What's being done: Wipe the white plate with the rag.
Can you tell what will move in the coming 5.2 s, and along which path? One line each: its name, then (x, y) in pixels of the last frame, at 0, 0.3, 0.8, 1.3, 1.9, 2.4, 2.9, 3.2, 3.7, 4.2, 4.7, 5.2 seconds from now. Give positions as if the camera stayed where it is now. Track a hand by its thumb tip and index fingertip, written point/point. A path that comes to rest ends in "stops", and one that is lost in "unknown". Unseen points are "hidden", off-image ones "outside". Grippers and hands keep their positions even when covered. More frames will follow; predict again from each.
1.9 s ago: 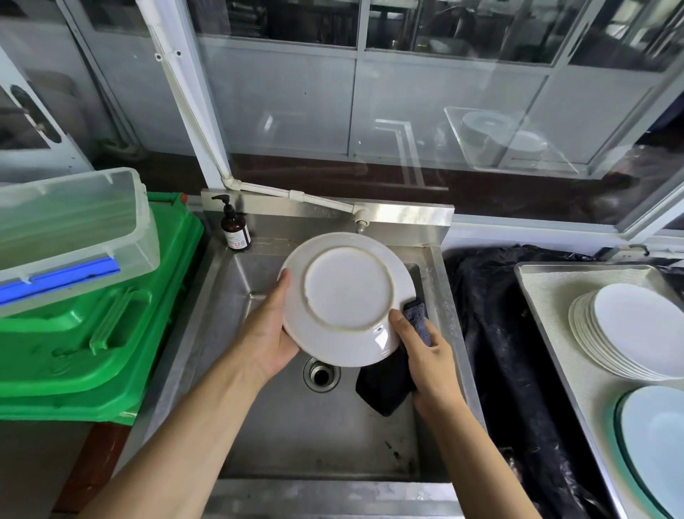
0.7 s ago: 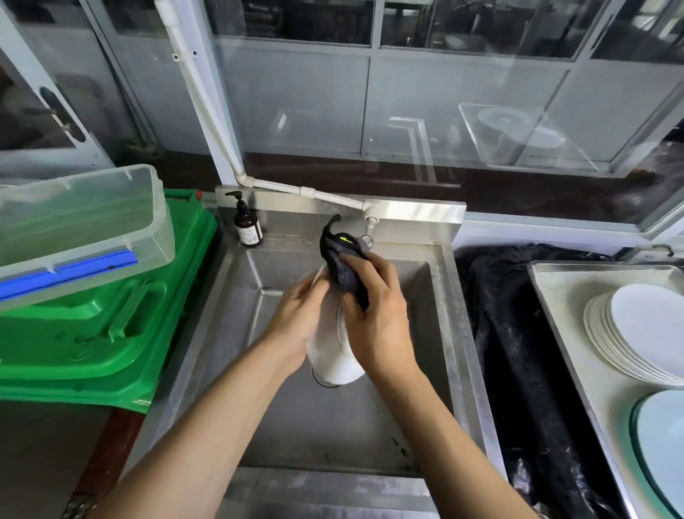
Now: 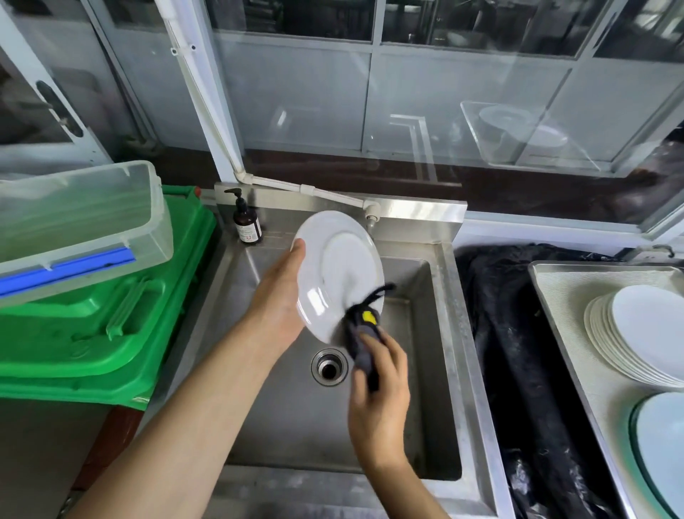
white plate: (338, 277) (348, 293) (346, 281) (342, 288) (339, 295) (334, 299) (331, 269) (326, 252) (331, 266) (341, 289) (326, 307) (329, 307)
dark rag with yellow tag: (363, 335) (409, 297) (332, 311) (335, 304) (352, 285) (363, 238) (384, 307) (323, 330) (399, 309) (388, 242) (341, 254) (364, 244)
left hand: (302, 241)/(316, 247) (313, 254)/(323, 260) (309, 251)/(323, 259) (303, 252)/(313, 257) (304, 257)/(317, 262) (309, 258)/(322, 256) (282, 240)/(303, 241) (276, 227)/(296, 233) (274, 239)/(301, 237) (306, 249)/(317, 251) (305, 262)/(322, 263) (305, 264)/(319, 262)
right hand: (365, 362)/(364, 331) (407, 313)/(408, 290) (335, 336)/(327, 304) (333, 332)/(326, 303) (354, 309)/(350, 283) (374, 261)/(367, 238) (381, 338)/(385, 305) (319, 360)/(312, 332) (404, 316)/(404, 299) (384, 272)/(380, 244) (343, 283)/(339, 254) (370, 275)/(362, 246)

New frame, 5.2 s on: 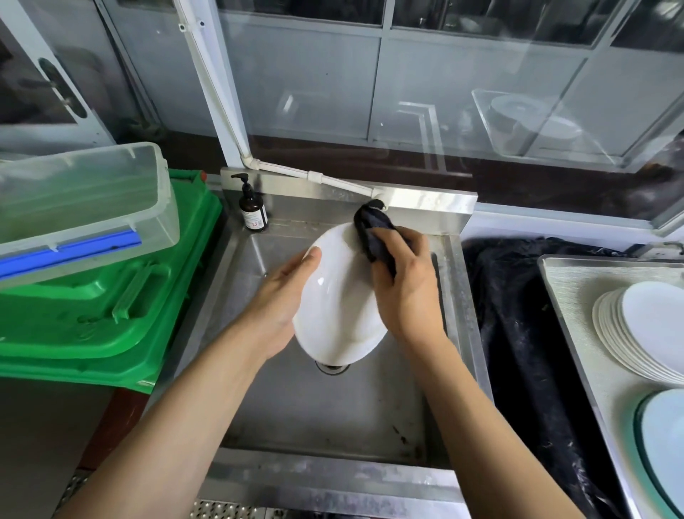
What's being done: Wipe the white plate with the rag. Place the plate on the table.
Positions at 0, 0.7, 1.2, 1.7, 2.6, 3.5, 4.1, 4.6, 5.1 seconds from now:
white plate: (340, 294) (340, 275) (363, 308) (383, 333) (412, 342) (566, 354) outside (679, 330) outside
dark rag with yellow tag: (375, 232) (359, 324) (436, 315) (475, 380) (461, 378) stops
left hand: (316, 251)/(331, 249) (296, 240)/(311, 245) (329, 265)/(342, 267) (364, 290)/(363, 290) (451, 377)/(469, 357) (532, 312)/(531, 301) (666, 315)/(674, 306) (667, 313)/(662, 302) outside/(679, 317)
right hand: (382, 263)/(374, 234) (356, 348)/(351, 326) (441, 336)/(441, 319) (450, 401)/(459, 375) (473, 353)/(463, 357) (650, 371)/(649, 372) outside outside outside

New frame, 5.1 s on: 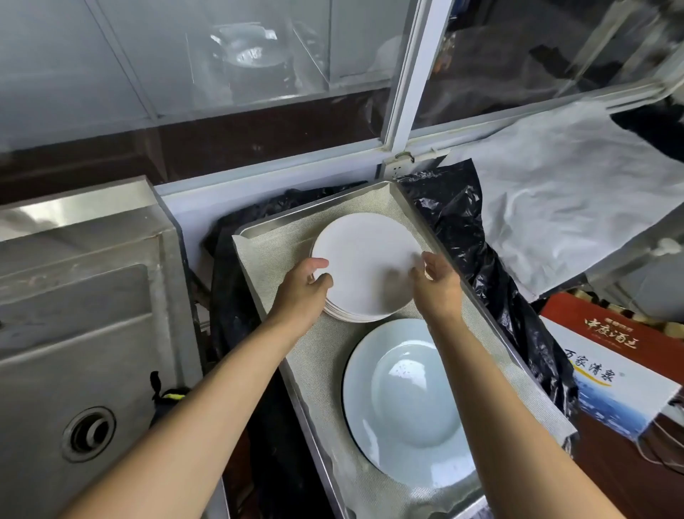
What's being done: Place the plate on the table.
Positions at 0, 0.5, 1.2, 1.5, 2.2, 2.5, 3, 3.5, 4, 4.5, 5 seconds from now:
stack of light blue plates: (411, 401) (411, 401) (417, 400) (416, 399) (435, 422) (410, 452) outside hidden hidden hidden hidden
left hand: (331, 281)/(334, 265) (339, 383)/(348, 368) (380, 432)/(354, 400) (397, 415)/(350, 394) (396, 441)/(352, 398) (361, 486)/(295, 440) outside unknown
right hand: (414, 271)/(421, 258) (455, 371)/(452, 351) (474, 389)/(484, 364) (456, 376)/(469, 351) (478, 394)/(492, 362) (450, 414)/(460, 363) outside/(252, 492) unknown

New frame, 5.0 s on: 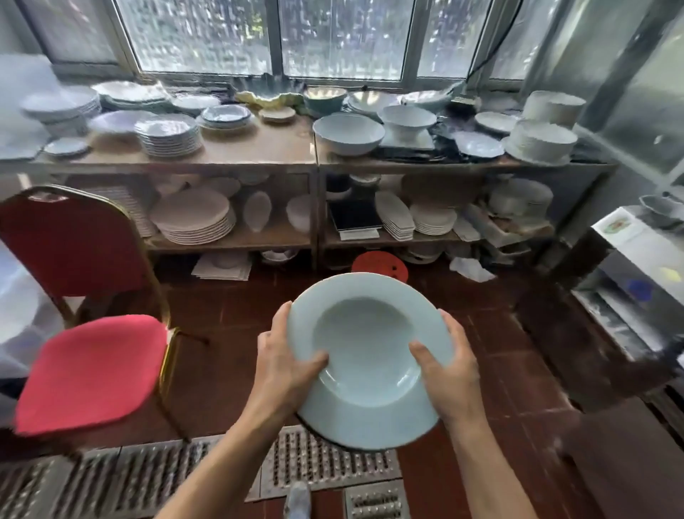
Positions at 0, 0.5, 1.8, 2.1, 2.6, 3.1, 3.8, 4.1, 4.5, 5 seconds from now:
stack of light blue plates: (370, 360) (292, 235) (269, 119) (276, 119) (284, 125) (286, 127) (283, 121) (283, 121) (283, 121) hidden
left hand: (326, 353)/(293, 297) (258, 228)/(232, 195) (250, 116)/(240, 104) (259, 116)/(251, 105) (269, 124)/(261, 118) (272, 127)/(263, 121) (269, 123)/(270, 121) (274, 112)/(278, 110) (293, 110)/(298, 110) (327, 136)/(332, 137)
right hand: (414, 341)/(439, 307) (324, 221)/(340, 200) (286, 117)/(296, 110) (291, 117)/(300, 113) (297, 123)/(306, 119) (299, 125)/(308, 122) (295, 120)/(301, 117) (296, 117)/(300, 114) (307, 123)/(312, 119) (330, 156)/(340, 150)

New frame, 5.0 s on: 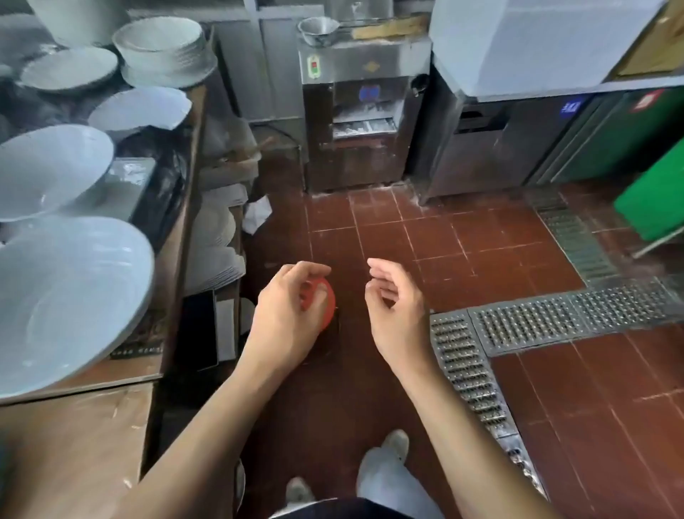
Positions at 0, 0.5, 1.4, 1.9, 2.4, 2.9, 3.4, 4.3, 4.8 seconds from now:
left hand: (320, 287)/(331, 273) (593, 239)/(609, 233) outside outside outside outside outside outside outside
right hand: (374, 286)/(370, 263) (640, 262)/(648, 241) outside outside outside outside outside outside outside

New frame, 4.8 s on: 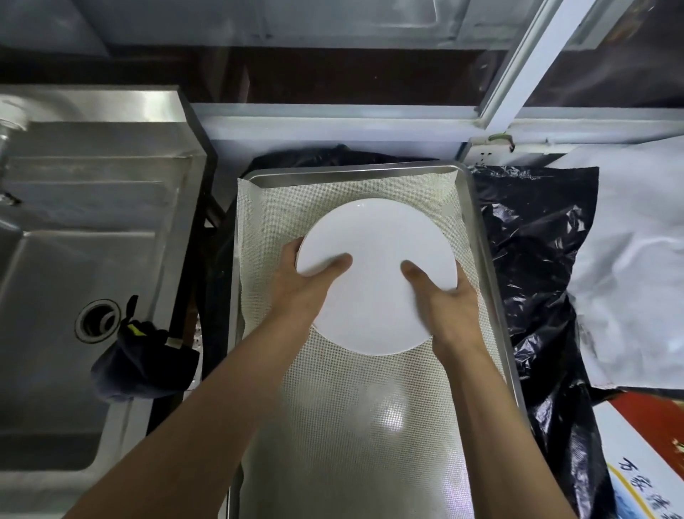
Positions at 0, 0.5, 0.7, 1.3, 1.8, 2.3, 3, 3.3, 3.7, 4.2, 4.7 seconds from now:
white plate: (376, 276) (347, 299) (298, 310) outside hidden hidden hidden hidden hidden hidden hidden
stack of white plates: (376, 278) (348, 300) (300, 310) outside outside hidden hidden hidden hidden hidden hidden
left hand: (351, 255)/(311, 238) (305, 279)/(266, 257) (244, 296)/(203, 275) outside unknown
right hand: (405, 263)/(423, 252) (377, 282)/(394, 272) (326, 287)/(346, 270) outside unknown

